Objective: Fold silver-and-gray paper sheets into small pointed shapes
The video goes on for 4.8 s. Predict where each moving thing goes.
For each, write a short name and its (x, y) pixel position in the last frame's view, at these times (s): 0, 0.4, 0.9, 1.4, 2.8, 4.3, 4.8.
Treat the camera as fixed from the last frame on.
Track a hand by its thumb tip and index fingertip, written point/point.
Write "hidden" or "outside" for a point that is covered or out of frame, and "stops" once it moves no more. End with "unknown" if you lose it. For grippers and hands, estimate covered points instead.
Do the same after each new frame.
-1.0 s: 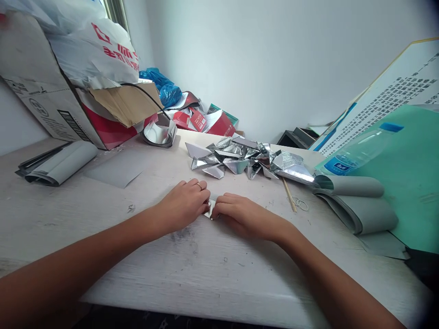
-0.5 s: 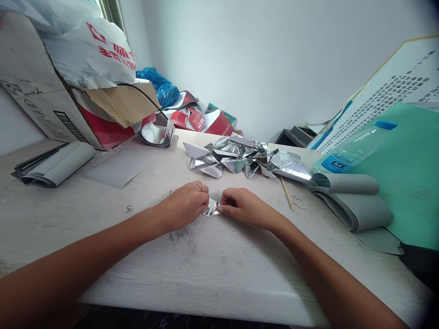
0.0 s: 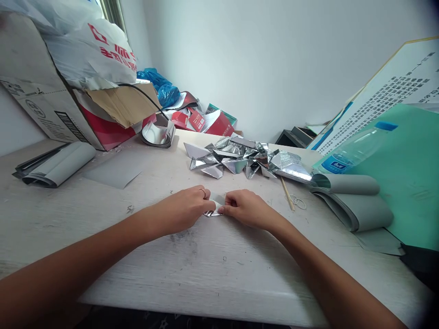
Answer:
small folded silver-and-gray paper: (216, 206) (216, 205) (215, 206) (218, 205) (216, 206) (212, 197) (212, 206)
left hand: (202, 206)/(207, 216) (200, 209)/(204, 220) (196, 212)/(206, 222) (191, 212)/(203, 222) (210, 210)/(213, 214) (206, 202)/(206, 209) (208, 204)/(211, 210)
right hand: (219, 209)/(232, 212) (220, 209)/(232, 213) (219, 210)/(230, 211) (225, 211)/(231, 212) (222, 210)/(225, 216) (222, 207)/(220, 210) (227, 214)/(213, 216)

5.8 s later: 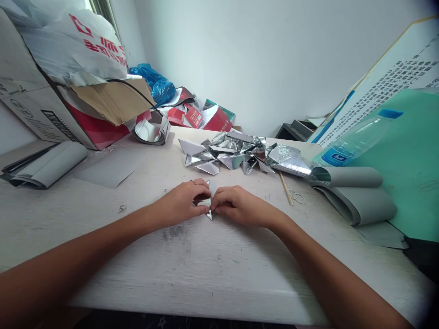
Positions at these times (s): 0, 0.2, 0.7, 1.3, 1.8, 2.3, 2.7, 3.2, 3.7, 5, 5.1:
small folded silver-and-gray paper: (209, 203) (208, 202) (209, 202) (210, 203) (208, 201) (212, 204) (214, 202) (218, 212) (218, 213) stops
left hand: (206, 206)/(210, 204) (206, 206)/(209, 205) (205, 206)/(209, 205) (209, 205)/(209, 205) (210, 205)/(207, 204) (211, 207)/(207, 204) (211, 207)/(208, 204) (212, 218)/(212, 215) (213, 220)/(211, 216) stops
right hand: (218, 209)/(212, 216) (219, 210)/(214, 211) (219, 208)/(215, 209) (219, 208)/(217, 208) (216, 207)/(218, 212) (221, 213)/(224, 217) (227, 209)/(231, 210) (219, 193)/(219, 189) (219, 192)/(221, 193) (221, 196)/(214, 190) (222, 195)/(214, 185)

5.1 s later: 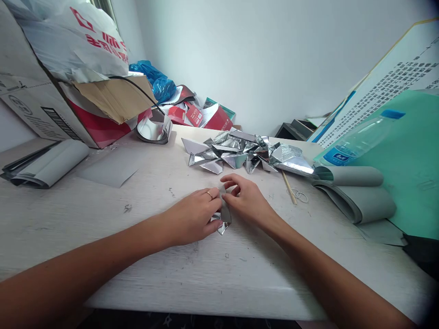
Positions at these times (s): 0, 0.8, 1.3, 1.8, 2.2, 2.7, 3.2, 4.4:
small folded silver-and-gray paper: (224, 215) (224, 214) (224, 216) (224, 216) (225, 216) (226, 217) (224, 214) (212, 207)
left hand: (219, 221)/(218, 218) (219, 220)/(217, 216) (219, 220)/(217, 216) (221, 220)/(217, 217) (222, 222)/(217, 218) (222, 221)/(218, 221) (220, 219)/(217, 217) (205, 210)/(214, 206)
right hand: (227, 195)/(219, 185) (230, 191)/(222, 185) (226, 191)/(223, 194) (223, 192)/(222, 195) (225, 193)/(218, 184) (230, 187)/(219, 176) (232, 187)/(224, 182) (218, 210)/(219, 201)

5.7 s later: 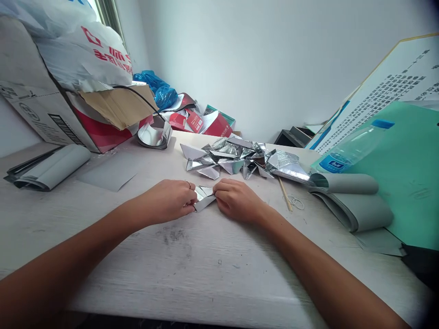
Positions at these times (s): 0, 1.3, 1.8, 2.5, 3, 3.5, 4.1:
small folded silver-and-gray paper: (204, 197) (204, 192) stops
left hand: (192, 206)/(193, 209) (191, 194)/(192, 199) (194, 195)/(204, 201) (195, 193)/(206, 201) (196, 189)/(205, 187) (197, 190)/(201, 186) (195, 192)/(208, 198)
right hand: (218, 197)/(217, 203) (217, 199)/(215, 204) (216, 200)/(206, 203) (219, 194)/(212, 194) (222, 194)/(212, 183) (223, 195)/(220, 195) (221, 195)/(221, 198)

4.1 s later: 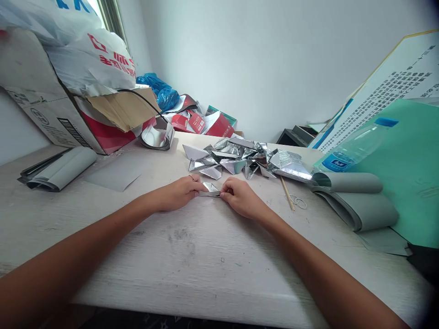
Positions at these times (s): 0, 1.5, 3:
left hand: (197, 192)/(210, 197) (199, 193)/(199, 191) (203, 195)/(204, 188)

